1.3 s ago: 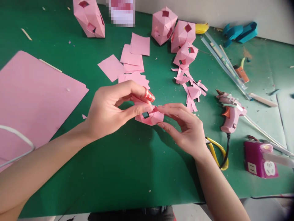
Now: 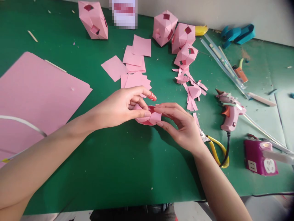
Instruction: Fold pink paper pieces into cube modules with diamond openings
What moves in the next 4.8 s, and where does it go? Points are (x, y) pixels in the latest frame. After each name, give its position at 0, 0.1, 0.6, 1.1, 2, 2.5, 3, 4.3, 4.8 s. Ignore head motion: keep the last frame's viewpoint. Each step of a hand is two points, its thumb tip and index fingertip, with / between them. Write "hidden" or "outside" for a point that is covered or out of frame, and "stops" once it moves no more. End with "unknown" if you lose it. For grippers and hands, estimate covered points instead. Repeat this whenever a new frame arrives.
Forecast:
left hand: (148, 114)/(155, 102) (149, 114)/(155, 101) (148, 119)/(156, 100) (145, 118)/(150, 107) (148, 119)/(153, 107) (148, 121)/(157, 101) (149, 120)/(149, 118) (150, 118)/(159, 94) (151, 118)/(161, 99)

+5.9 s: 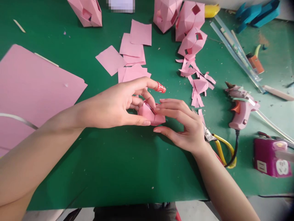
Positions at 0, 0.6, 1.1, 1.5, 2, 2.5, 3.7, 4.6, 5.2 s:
folded pink paper cube module: (151, 114) (150, 117) (151, 117) (150, 114) (156, 110) (163, 111) (166, 122) stops
left hand: (150, 121)/(163, 93) (147, 126)/(163, 96) (147, 125)/(163, 96) (150, 123)/(163, 94) (154, 118)/(166, 86) (158, 126)/(176, 82) (159, 142)/(184, 85) (158, 145)/(186, 80) (160, 145)/(186, 85)
right hand: (154, 128)/(154, 114) (155, 126)/(149, 117) (156, 124)/(152, 118) (150, 132)/(157, 105) (152, 123)/(158, 98) (178, 130)/(176, 105) (190, 146)/(181, 134) (188, 140)/(181, 130) (186, 143)/(181, 132)

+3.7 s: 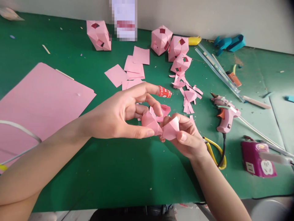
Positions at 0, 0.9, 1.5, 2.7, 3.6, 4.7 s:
left hand: (153, 135)/(169, 96) (153, 137)/(170, 94) (154, 138)/(170, 96) (162, 129)/(168, 100) (161, 131)/(165, 93) (164, 123)/(163, 101)
right hand: (175, 138)/(171, 132) (174, 135)/(171, 129) (173, 137)/(172, 131) (163, 130)/(169, 118) (163, 131)/(167, 115) (163, 131)/(161, 116)

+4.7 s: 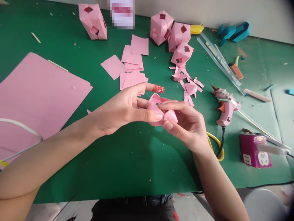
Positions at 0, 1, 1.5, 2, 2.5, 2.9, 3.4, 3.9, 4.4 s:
folded pink paper cube module: (161, 110) (168, 103) (171, 106) (167, 111) (168, 109) (169, 110) (167, 108) (166, 109) (165, 110)
left hand: (164, 115)/(163, 92) (160, 118)/(159, 79) (159, 116)/(158, 86) (159, 119)/(159, 89) (159, 120)/(161, 89) (161, 120)/(167, 99) (162, 119)/(168, 97) (165, 122)/(171, 99) (164, 122)/(172, 105)
right hand: (163, 122)/(161, 108) (187, 101)/(182, 107) (196, 104)/(186, 112) (182, 102)/(178, 112) (178, 110)/(176, 112) (180, 110)/(177, 113) (175, 111)/(181, 85) (168, 113)/(173, 94) (168, 116)/(167, 110)

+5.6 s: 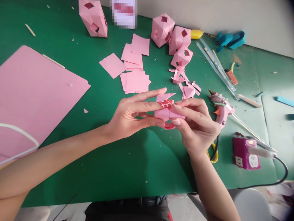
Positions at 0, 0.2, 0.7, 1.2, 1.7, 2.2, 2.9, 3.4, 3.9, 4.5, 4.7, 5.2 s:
folded pink paper cube module: (168, 111) (169, 114) (167, 112) (166, 115) (169, 110) (165, 103) (165, 103) (160, 106) (168, 101) (166, 94) (165, 95) (166, 109)
left hand: (165, 125)/(173, 106) (164, 125)/(173, 107) (162, 125)/(173, 104) (165, 121)/(172, 98) (165, 115)/(173, 95) (165, 105)/(163, 95) (163, 103)/(162, 96) (167, 109)/(162, 98) (164, 108)/(160, 94) (160, 106)/(156, 86) (158, 102)/(158, 89) (161, 113)/(164, 97)
right hand: (171, 119)/(175, 107) (175, 121)/(182, 106) (169, 119)/(181, 105) (169, 120)/(180, 103) (178, 119)/(188, 92) (168, 117)/(177, 104) (171, 113)/(178, 101) (163, 117)/(169, 105) (175, 113)/(182, 95) (181, 112)/(180, 98) (173, 113)/(180, 98) (167, 118)/(174, 103)

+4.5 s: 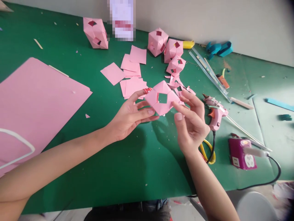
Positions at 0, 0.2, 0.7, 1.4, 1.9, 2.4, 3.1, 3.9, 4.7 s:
folded pink paper cube module: (162, 98) (160, 99) (162, 112) (157, 109) (158, 113) (156, 115) (157, 114) (159, 110) (159, 113)
left hand: (157, 110)/(152, 91) (155, 106)/(154, 93) (157, 116)/(161, 101) (154, 108)/(154, 96) (158, 117)/(159, 102) (159, 117)/(159, 108) (153, 112)/(159, 104) (156, 115)/(161, 87) (157, 122)/(164, 100)
right hand: (176, 114)/(174, 102) (169, 116)/(173, 102) (163, 120)/(169, 106) (166, 120)/(173, 104) (162, 120)/(165, 107) (160, 118)/(162, 112) (161, 121)/(165, 112) (156, 126)/(167, 111) (165, 119)/(168, 102)

